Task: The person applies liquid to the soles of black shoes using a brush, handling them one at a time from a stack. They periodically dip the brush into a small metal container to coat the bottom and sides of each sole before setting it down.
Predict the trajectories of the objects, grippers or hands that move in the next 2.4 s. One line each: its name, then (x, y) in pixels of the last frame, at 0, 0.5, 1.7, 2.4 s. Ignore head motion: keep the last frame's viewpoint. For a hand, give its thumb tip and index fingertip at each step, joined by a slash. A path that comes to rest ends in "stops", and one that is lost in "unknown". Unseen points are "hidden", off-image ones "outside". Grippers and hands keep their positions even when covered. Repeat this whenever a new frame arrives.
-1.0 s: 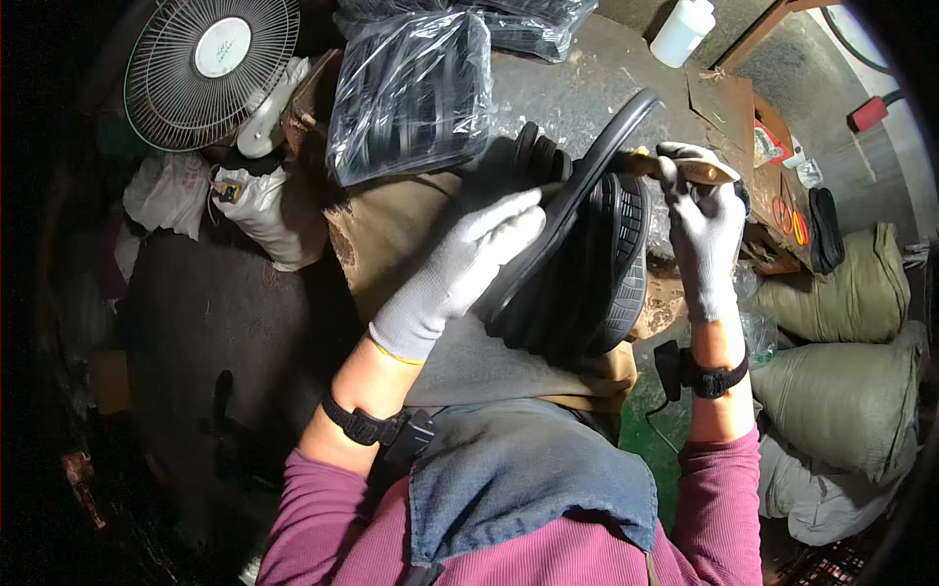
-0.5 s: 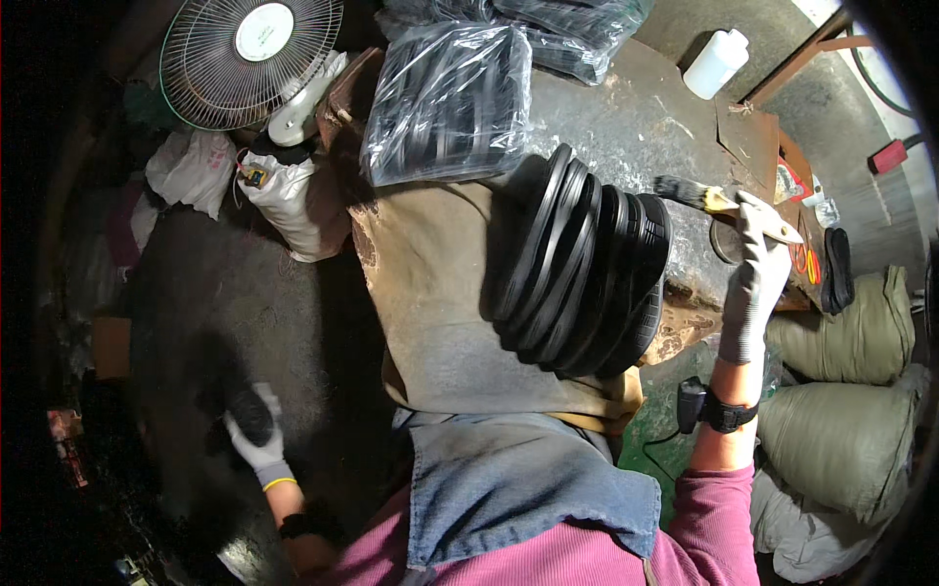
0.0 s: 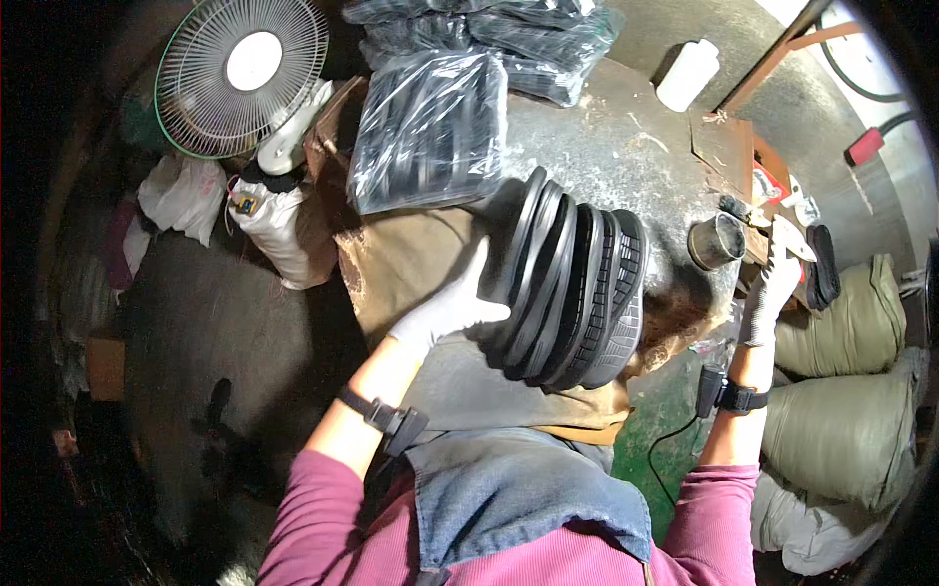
wooden-handled brush: (766, 224) (732, 238) (624, 248) (663, 280)
black shoe sole: (516, 246) (575, 183) (609, 243) (605, 237)
left hand: (503, 316)/(482, 240) (487, 266)/(477, 192) (549, 231)/(607, 247) (546, 219)/(577, 245)
right hand: (774, 236)/(773, 224) (729, 236)/(732, 238) (630, 251)/(629, 242) (658, 284)/(663, 281)

